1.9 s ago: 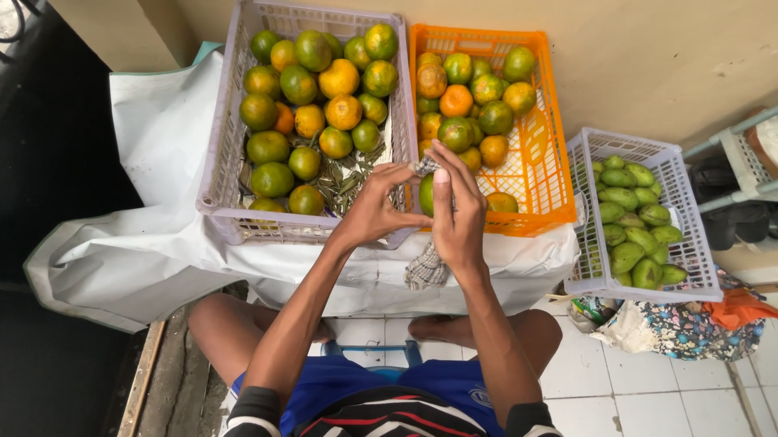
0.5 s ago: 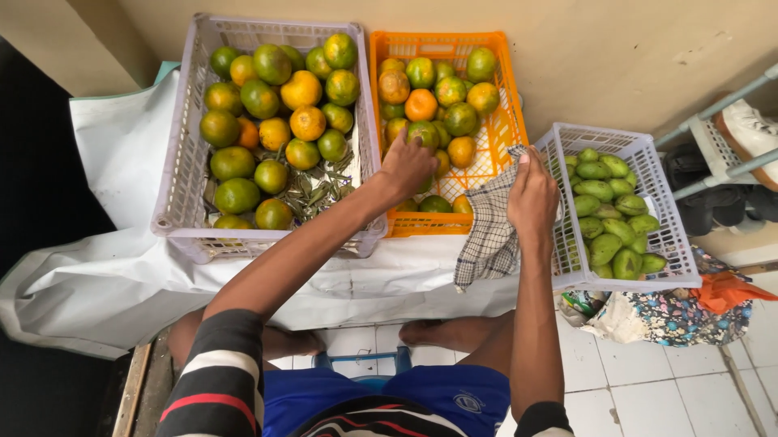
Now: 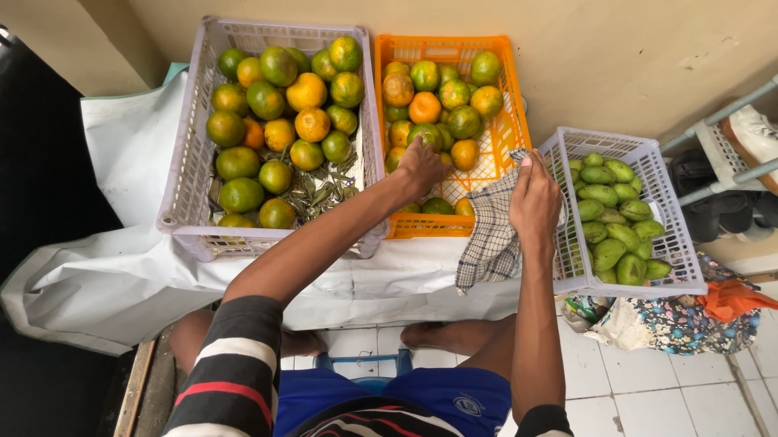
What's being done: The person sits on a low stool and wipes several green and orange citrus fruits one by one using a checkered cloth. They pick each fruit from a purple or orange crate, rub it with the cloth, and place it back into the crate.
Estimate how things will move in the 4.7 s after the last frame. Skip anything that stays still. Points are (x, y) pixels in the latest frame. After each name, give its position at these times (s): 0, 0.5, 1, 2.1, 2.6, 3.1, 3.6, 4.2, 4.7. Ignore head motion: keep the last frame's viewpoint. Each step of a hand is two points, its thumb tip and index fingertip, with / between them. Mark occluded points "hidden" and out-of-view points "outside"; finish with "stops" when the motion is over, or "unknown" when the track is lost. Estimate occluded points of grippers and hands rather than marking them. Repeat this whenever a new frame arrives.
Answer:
checkered cloth: (491, 231) (492, 233) (492, 232) (492, 232) (490, 230) (490, 230) (490, 232) (495, 226) (415, 172)
yellow-green citrus fruit: (275, 176) (275, 176) (275, 176) (275, 176) (275, 176) (277, 175) (312, 170) (379, 160) (407, 196)
left hand: (425, 176)/(438, 175) (430, 180)/(438, 177) (417, 196)/(416, 182) (436, 188)/(440, 183) (405, 180)/(396, 180) (284, 198)/(267, 169) (305, 174)/(284, 146) (361, 148)/(378, 145) (404, 198)/(404, 161)
right hand: (528, 161)/(530, 154) (528, 162)/(529, 155) (527, 162)/(529, 155) (528, 160)/(529, 155) (527, 159)/(527, 152) (528, 160)/(529, 155) (529, 161)/(529, 155) (545, 190)/(520, 180) (421, 196)/(430, 140)

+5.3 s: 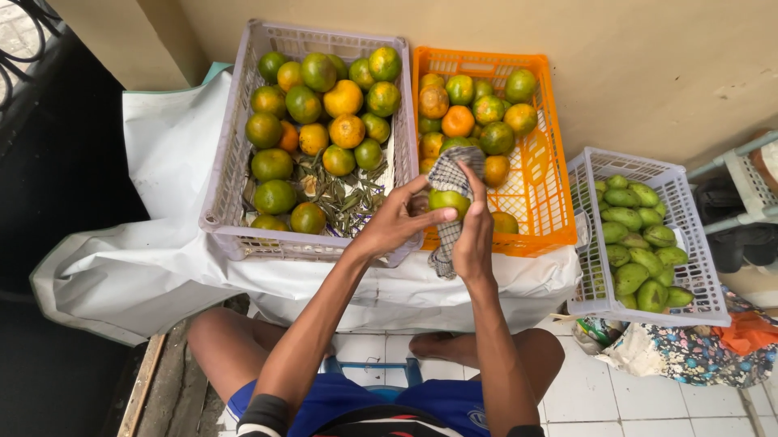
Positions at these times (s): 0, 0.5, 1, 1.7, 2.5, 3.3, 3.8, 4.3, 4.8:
checkered cloth: (452, 194) (457, 198) (469, 204) (445, 227) (438, 239) (438, 217) (433, 219) (437, 232) (432, 259)
yellow-green citrus fruit: (449, 203) (450, 216) (447, 204) (440, 187) (451, 206) (434, 199) (434, 198) (435, 196) (455, 210)
left hand: (460, 216)/(458, 182) (456, 235)/(454, 182) (457, 236)/(454, 183) (451, 204)/(444, 162) (459, 230)/(459, 187) (445, 216)/(433, 172) (443, 219)/(437, 178) (447, 217)/(439, 169) (456, 242)/(452, 185)
right hand: (481, 207)/(463, 164) (472, 218)/(458, 175) (468, 211)/(467, 170) (475, 229)/(474, 178) (475, 221)/(481, 175) (433, 237)/(448, 183) (422, 238)/(430, 187) (451, 214)/(467, 175) (489, 200)/(489, 181)

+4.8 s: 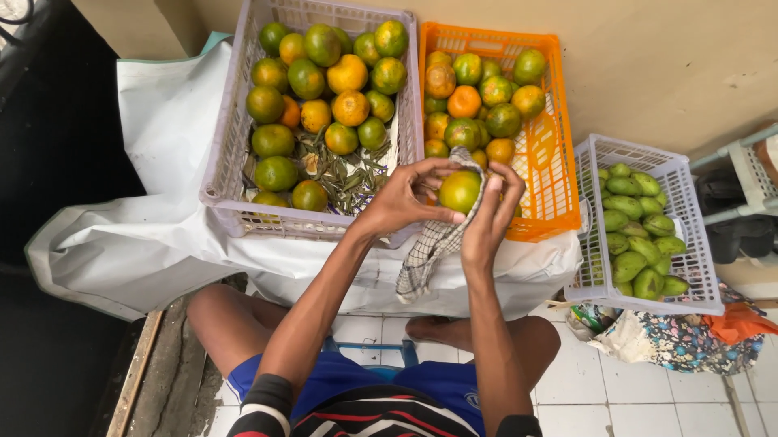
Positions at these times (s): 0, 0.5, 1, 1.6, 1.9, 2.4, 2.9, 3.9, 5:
checkered cloth: (435, 240) (443, 234) (462, 179) (451, 195) (441, 224) (442, 226) (438, 226) (436, 210) (433, 209)
yellow-green citrus fruit: (461, 192) (463, 198) (445, 169) (447, 181) (449, 187) (450, 195) (453, 174) (444, 161) (442, 157)
left hand: (461, 224)/(458, 166) (460, 230)/(461, 170) (455, 196)/(440, 146) (454, 212)/(449, 161) (460, 209)/(456, 162) (455, 219)/(461, 167) (458, 198)/(460, 156) (441, 180)/(433, 143) (440, 179)/(436, 148)
right hand: (496, 182)/(496, 163) (502, 209)/(482, 156) (443, 227)/(446, 170) (437, 254)/(445, 188) (458, 208)/(457, 162) (464, 204)/(456, 160) (470, 215)/(483, 154) (441, 218)/(465, 174) (425, 231)/(457, 181)

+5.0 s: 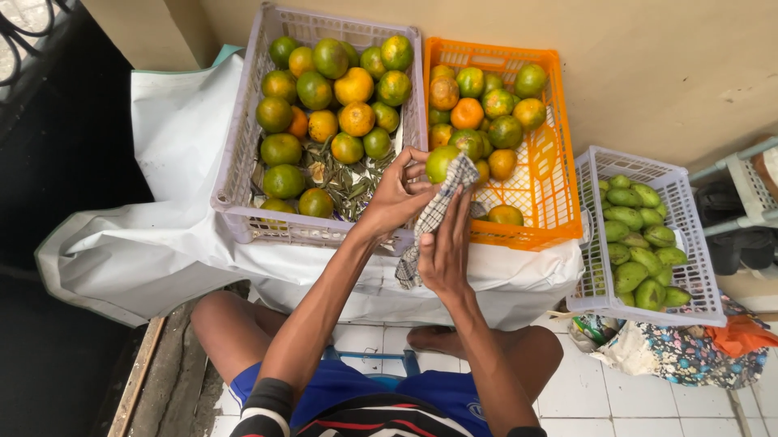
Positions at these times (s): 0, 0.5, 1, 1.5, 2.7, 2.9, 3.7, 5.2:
checkered cloth: (435, 216) (447, 213) (445, 232) (445, 235) (446, 232) (448, 216) (444, 237) (430, 250)
yellow-green citrus fruit: (444, 165) (448, 175) (462, 190) (461, 197) (456, 183) (447, 185) (457, 193) (464, 190)
left hand: (442, 187)/(438, 156) (448, 201)/(448, 161) (461, 216)/(460, 167) (460, 225)/(464, 171) (463, 208)/(458, 157) (455, 209)/(451, 157) (462, 218)/(462, 172) (465, 219)/(461, 163)
right hand: (427, 237)/(458, 189) (480, 212)/(489, 161) (497, 187)/(481, 155) (494, 173)/(514, 144) (467, 229)/(487, 194) (451, 236)/(460, 179) (499, 198)/(468, 156) (492, 181)/(465, 166)

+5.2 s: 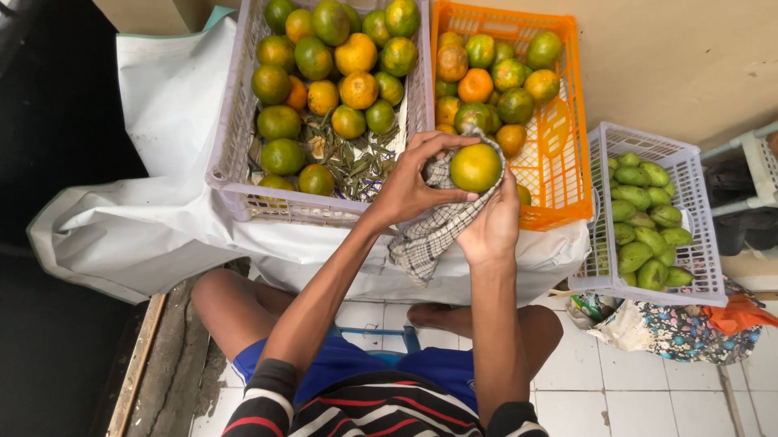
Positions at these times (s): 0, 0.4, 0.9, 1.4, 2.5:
checkered cloth: (438, 231) (439, 230) (436, 225) (449, 234) (464, 238)
yellow-green citrus fruit: (475, 168) (477, 169) (466, 152) (464, 178) (463, 156)
left hand: (476, 198)/(473, 138) (477, 202)/(476, 137) (474, 183)/(465, 122) (471, 203)/(475, 151) (467, 185)/(455, 134)
right hand: (505, 158)/(476, 142) (489, 154)/(456, 149) (501, 166)/(477, 150) (473, 146)/(463, 138) (525, 223)/(479, 224)

